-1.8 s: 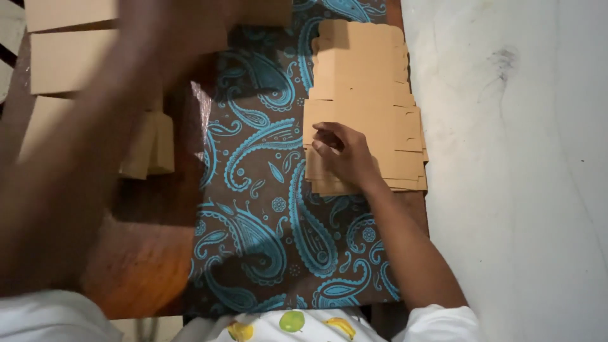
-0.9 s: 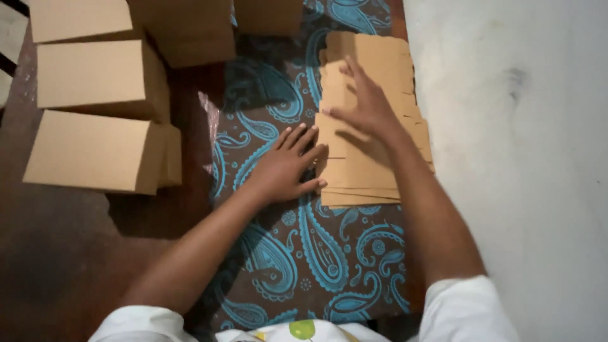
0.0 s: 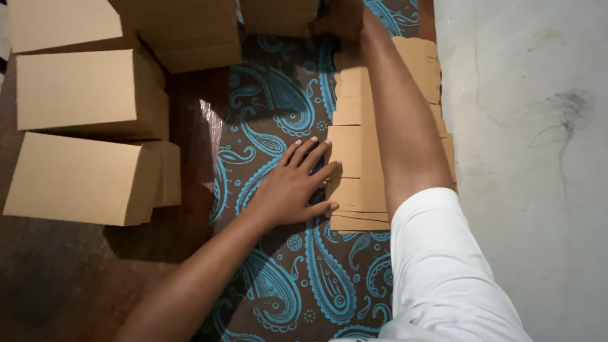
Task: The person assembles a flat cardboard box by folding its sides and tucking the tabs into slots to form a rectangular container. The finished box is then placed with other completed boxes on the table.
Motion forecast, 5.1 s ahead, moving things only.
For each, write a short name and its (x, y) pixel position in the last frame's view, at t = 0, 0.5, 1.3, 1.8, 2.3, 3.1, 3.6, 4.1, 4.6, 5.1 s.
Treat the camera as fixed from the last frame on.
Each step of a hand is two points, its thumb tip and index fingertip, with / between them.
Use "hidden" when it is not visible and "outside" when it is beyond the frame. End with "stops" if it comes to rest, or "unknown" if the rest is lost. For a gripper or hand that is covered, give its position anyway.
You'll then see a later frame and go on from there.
flat die-cut cardboard box blank: (371, 123) (371, 123) (371, 123) (388, 131) (389, 121) (579, 140) (562, 184) (427, 172) (336, 157) (314, 184)
stack of assembled cardboard boxes: (279, 14) (283, 27) (277, 104) stops
left hand: (338, 205)/(339, 162) (338, 206)/(339, 163) (336, 230)/(341, 169) (334, 224)/(340, 157) (334, 227)/(341, 158) (337, 223)/(348, 174) (337, 225)/(347, 177) (329, 212)/(336, 184) (244, 118)/(240, 97) (262, 140)/(253, 89)
right hand: (310, 34)/(320, 3) (314, 58)/outside (397, 171)/(414, 132) (368, 222)/(371, 173) (402, 175)/(397, 169) outside/(607, 258) outside (502, 221)/(533, 190) (420, 252)/(473, 153) (414, 312)/(370, 258)

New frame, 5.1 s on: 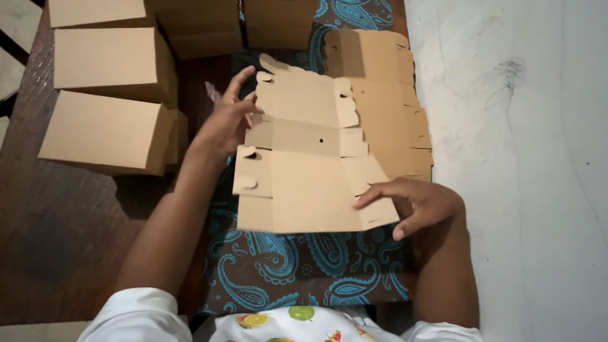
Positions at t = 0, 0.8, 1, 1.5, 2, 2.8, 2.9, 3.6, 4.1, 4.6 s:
flat die-cut cardboard box blank: (306, 152) (300, 159) (298, 159) (301, 162) (295, 172) (296, 177) (295, 177) (297, 175) (295, 147) (296, 157)
left hand: (260, 112)/(251, 69) (266, 116)/(257, 67) (263, 120)/(258, 69) (261, 114)/(263, 78) (258, 98)/(263, 95) (287, 136)/(288, 111) (287, 135)/(281, 111) (312, 187)/(323, 147) (306, 153)/(290, 148) (316, 177)/(309, 170)
right hand: (393, 237)/(355, 203) (345, 127)/(344, 98) (329, 110)/(336, 64) (338, 106)/(331, 72) (333, 102)/(324, 102) (313, 127)/(297, 109) (311, 127)/(305, 110) (333, 102)/(329, 95) (339, 90)/(332, 83) (335, 164)/(333, 158)

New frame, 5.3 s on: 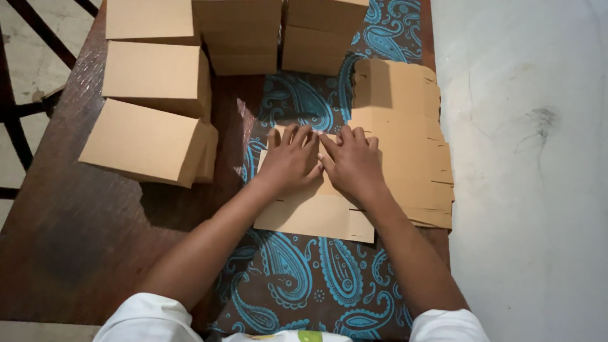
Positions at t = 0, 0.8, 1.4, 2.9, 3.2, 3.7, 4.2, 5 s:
flat die-cut cardboard box blank: (317, 184) (317, 184) (317, 182) (321, 153) (324, 143) (322, 131) stops
left hand: (320, 167)/(315, 138) (307, 162)/(289, 130) (313, 169)/(319, 141) (307, 147)/(308, 144) (301, 139)/(302, 155) (256, 93)/(271, 102) (306, 155)/(311, 130) (292, 177)/(295, 123)
right hand: (322, 158)/(322, 138) (317, 213)/(304, 156) (315, 243)/(297, 180) (326, 230)/(326, 219) (344, 176)/(341, 166) (323, 168)/(326, 139) (310, 183)/(322, 162) (359, 176)/(365, 144)

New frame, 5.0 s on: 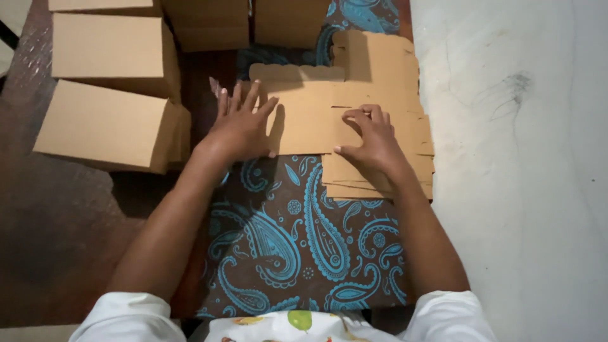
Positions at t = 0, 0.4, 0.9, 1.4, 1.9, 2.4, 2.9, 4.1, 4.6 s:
flat die-cut cardboard box blank: (299, 110) (300, 112) (297, 129) (303, 138) (302, 139) (299, 112) (296, 128) (288, 150) (293, 163)
left hand: (274, 159)/(273, 102) (272, 159)/(274, 89) (296, 174)/(294, 158) (287, 204)/(281, 192) (269, 207)/(268, 173) (285, 174)/(296, 170) (326, 203)/(325, 154) (264, 107)/(240, 80) (275, 123)/(275, 85)
right hand: (341, 154)/(345, 120) (298, 113)/(296, 67) (313, 177)/(311, 166) (303, 203)/(300, 180) (348, 203)/(347, 171) (328, 183)/(332, 177) (350, 156)/(360, 134) (326, 85)/(324, 51) (337, 103)/(328, 86)

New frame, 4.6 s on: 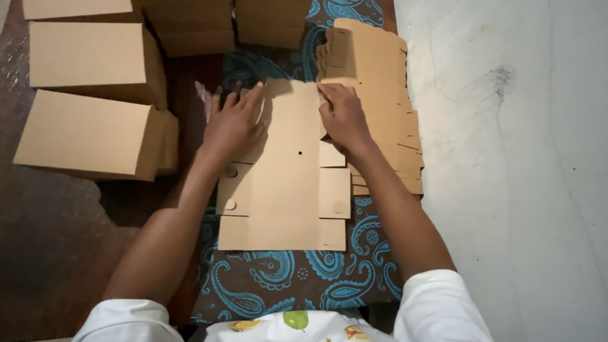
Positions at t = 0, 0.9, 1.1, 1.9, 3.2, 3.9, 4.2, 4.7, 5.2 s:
flat die-cut cardboard box blank: (285, 163) (286, 168) (286, 168) (290, 159) (286, 167) (289, 147) (286, 139) (296, 135) (295, 132)
left hand: (265, 124)/(263, 87) (284, 129)/(268, 98) (283, 130)/(269, 99) (270, 120)/(275, 110) (260, 122)/(264, 110) (253, 126)/(253, 99) (252, 115)/(241, 110) (249, 122)/(253, 108) (273, 125)/(276, 119)
right hand: (326, 102)/(317, 85) (318, 120)/(318, 85) (322, 124)/(320, 86) (319, 119)/(320, 101) (318, 124)/(315, 107) (331, 117)/(330, 103) (331, 117)/(333, 108) (334, 122)/(338, 101) (320, 120)/(316, 119)

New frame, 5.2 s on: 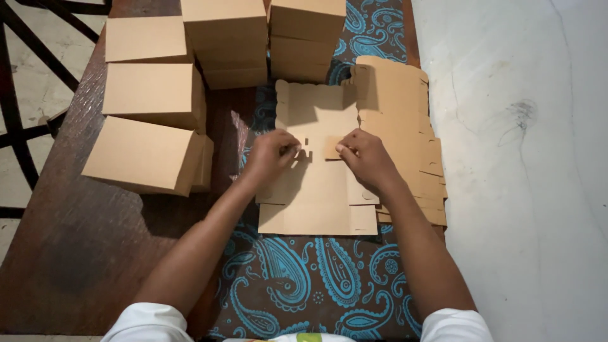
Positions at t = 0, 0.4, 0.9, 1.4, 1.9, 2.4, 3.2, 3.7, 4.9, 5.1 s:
flat die-cut cardboard box blank: (316, 158) (317, 156) (317, 157) (317, 164) (333, 155) (331, 159) (329, 158) (328, 159) (324, 151) (324, 150)
left hand: (296, 151)/(300, 145) (288, 146)/(290, 147) (290, 164)/(290, 151) (279, 178)/(278, 148) (275, 168)/(276, 157) (310, 199)/(315, 193) (295, 193)/(301, 172) (302, 203)/(314, 176) (296, 198)/(302, 193) (293, 203)/(295, 203)
right hand: (341, 147)/(337, 147) (344, 147)/(340, 142) (345, 163)/(340, 142) (363, 175)/(368, 149) (376, 173)/(387, 157) (345, 187)/(345, 174) (357, 190)/(352, 171) (336, 209)/(327, 174) (362, 207)/(355, 196) (352, 209)/(346, 203)

